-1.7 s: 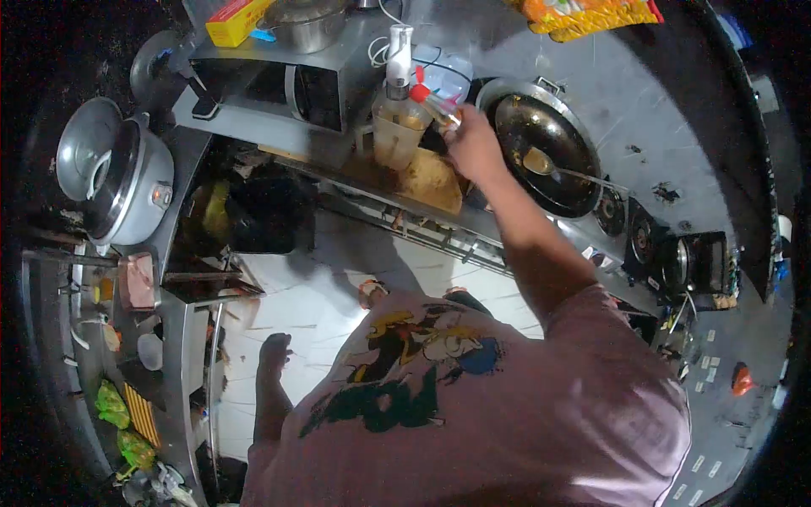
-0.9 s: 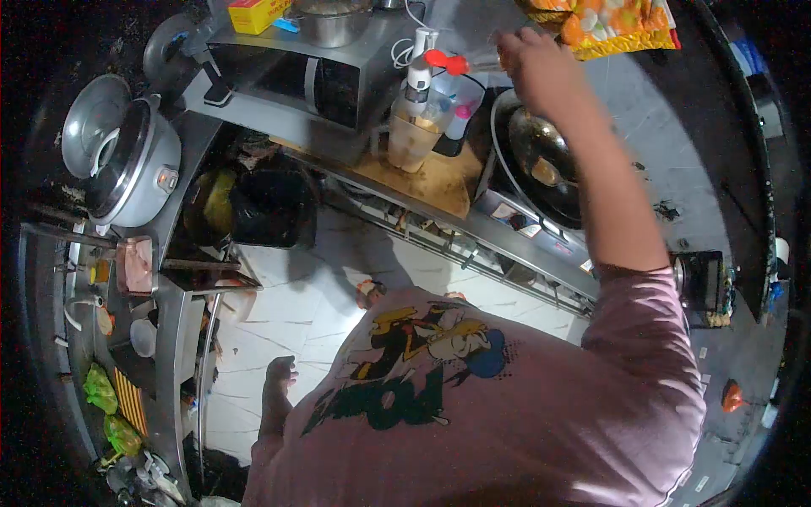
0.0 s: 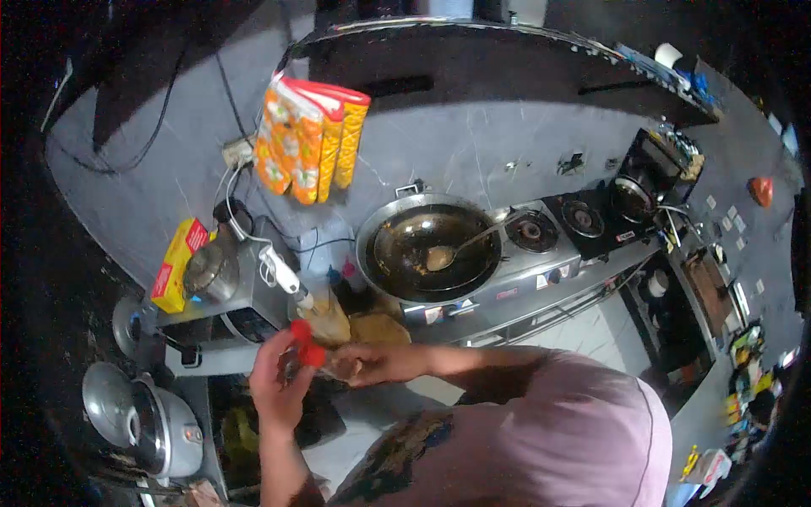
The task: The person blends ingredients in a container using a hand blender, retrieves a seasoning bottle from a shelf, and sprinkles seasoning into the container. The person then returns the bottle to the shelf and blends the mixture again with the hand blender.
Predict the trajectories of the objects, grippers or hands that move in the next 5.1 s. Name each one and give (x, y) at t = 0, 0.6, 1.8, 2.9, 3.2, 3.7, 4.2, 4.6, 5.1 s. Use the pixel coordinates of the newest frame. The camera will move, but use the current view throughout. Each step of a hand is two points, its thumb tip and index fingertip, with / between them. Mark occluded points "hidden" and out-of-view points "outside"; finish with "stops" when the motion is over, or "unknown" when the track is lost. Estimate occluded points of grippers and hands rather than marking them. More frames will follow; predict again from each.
seasoning bottle with red cap: (329, 363) (510, 152) (493, 1) hidden hidden hidden hidden hidden hidden
white hand blender: (284, 275) (284, 275) (284, 275) (284, 275) (284, 275) (282, 268) (287, 269) (295, 266) (297, 261)
left hand: (309, 366)/(281, 327) (497, 133)/(488, 87) outside (462, 55)/(433, 2) (277, 316)/(274, 293) (301, 308)/(286, 293) (303, 312)/(290, 287) (311, 318)/(295, 279) (311, 320)/(295, 279)
right hand: (354, 383)/(335, 364) (516, 186)/(493, 174) (566, 280)/(558, 280) (533, 296)/(523, 295) (436, 290)/(424, 288) (276, 280)/(277, 253) (271, 271)/(277, 265) (282, 268)/(285, 258) (282, 262)/(286, 251)

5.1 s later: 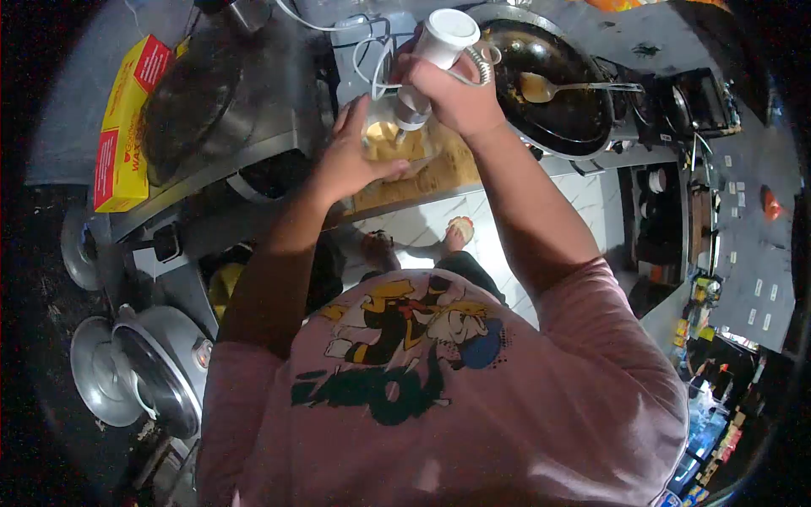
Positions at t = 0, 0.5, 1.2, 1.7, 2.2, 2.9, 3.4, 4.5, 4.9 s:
white hand blender: (431, 68) (424, 76) (417, 72) (414, 71) (408, 72) (401, 75) (408, 70) (408, 73) (399, 92)
right hand: (409, 68)/(409, 48) (397, 83)/(401, 59) (400, 73)/(397, 52) (396, 73)/(407, 68) (390, 76)/(398, 62) (385, 78)/(388, 61) (394, 71)/(399, 60) (391, 71)/(395, 58) (379, 95)/(385, 84)

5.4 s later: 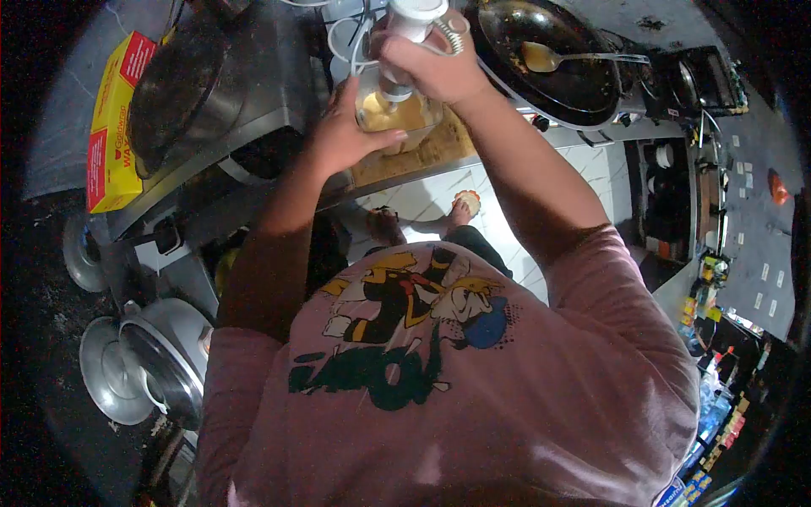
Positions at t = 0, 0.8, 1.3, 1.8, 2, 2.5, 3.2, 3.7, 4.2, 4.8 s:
white hand blender: (405, 46) (409, 64) (423, 43) (418, 45) (415, 52) (425, 40) (423, 42) (416, 48) (408, 55) (410, 47)
right hand: (387, 49)/(396, 43) (387, 62)/(385, 52) (404, 46)/(411, 40) (399, 45)/(406, 40) (396, 50)/(403, 45) (407, 41)/(414, 34) (407, 41)/(413, 37) unknown

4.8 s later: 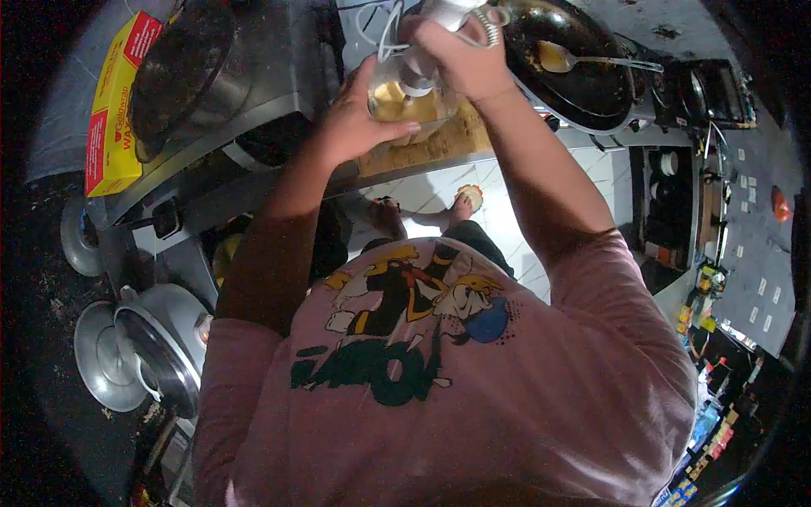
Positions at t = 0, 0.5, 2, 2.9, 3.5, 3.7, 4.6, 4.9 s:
white hand blender: (433, 38) (423, 44) (415, 50) (448, 38) (450, 31) (446, 29) (411, 48) (439, 36)
right hand: (417, 32)/(421, 25) (406, 40)/(411, 35) (397, 50)/(400, 39) (432, 30)/(440, 26) (436, 21)/(440, 12) (433, 18)/(437, 10) (394, 45)/(399, 36) (421, 27)/(424, 20)

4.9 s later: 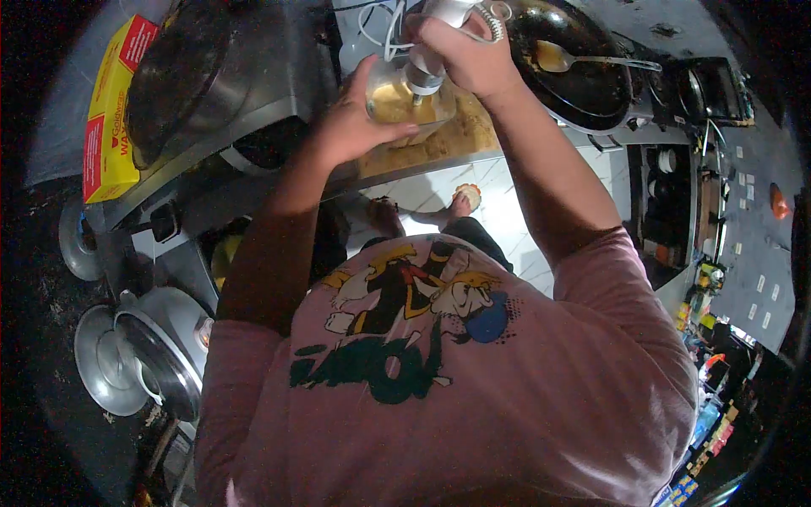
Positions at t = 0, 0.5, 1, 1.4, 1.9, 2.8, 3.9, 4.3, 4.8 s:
white hand blender: (438, 38) (432, 30) (410, 45) (413, 43) (443, 60) (437, 51) (427, 33) (419, 30) (405, 54)
clear plastic blending container: (408, 101) (408, 102) (406, 105) (390, 103) (414, 129) (404, 123) (412, 116) (410, 116) (392, 122)
left hand: (411, 126)/(371, 55) (409, 126)/(367, 56) (411, 126)/(367, 60) (393, 122)/(377, 66) (417, 123)/(379, 109) (393, 120)/(381, 58) (415, 132)/(402, 54) (411, 128)/(399, 59) (405, 125)/(377, 69)
right hand: (420, 29)/(423, 22) (418, 20)/(423, 14) (392, 44)/(395, 35) (396, 59)/(415, 28) (423, 79)/(444, 40) (423, 69)/(438, 32) (397, 36)/(400, 11) (381, 40)/(389, 13) (393, 74)/(407, 39)

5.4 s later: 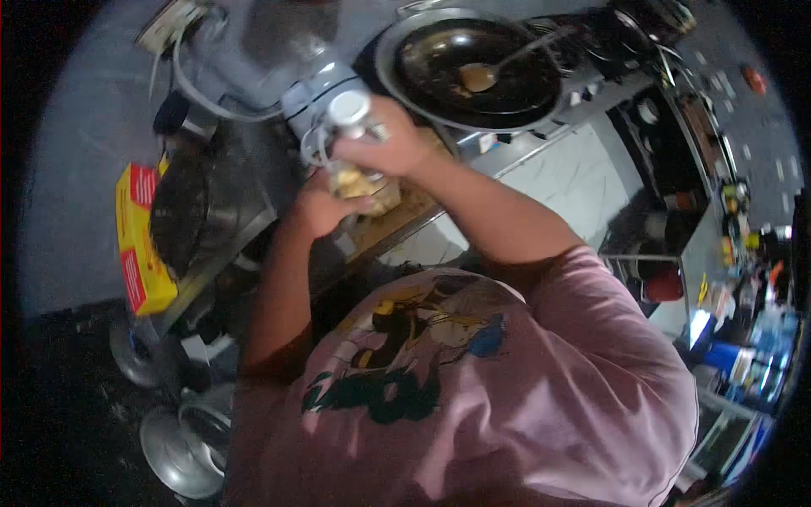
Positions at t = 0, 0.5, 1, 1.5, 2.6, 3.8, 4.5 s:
white hand blender: (352, 134) (334, 126) (338, 148) (329, 143) (329, 139) (330, 151) (342, 143)
left hand: (367, 200)/(335, 152) (368, 201)/(341, 150) (370, 207)/(348, 173) (368, 201)/(341, 165) (367, 198)/(335, 153) (367, 202)/(343, 168) (368, 205)/(343, 162)
right hand: (336, 152)/(335, 121) (316, 138)/(315, 119) (323, 163)/(317, 143) (316, 157)/(312, 140) (318, 152)/(321, 143) (319, 161)/(319, 146) (327, 152)/(324, 138)

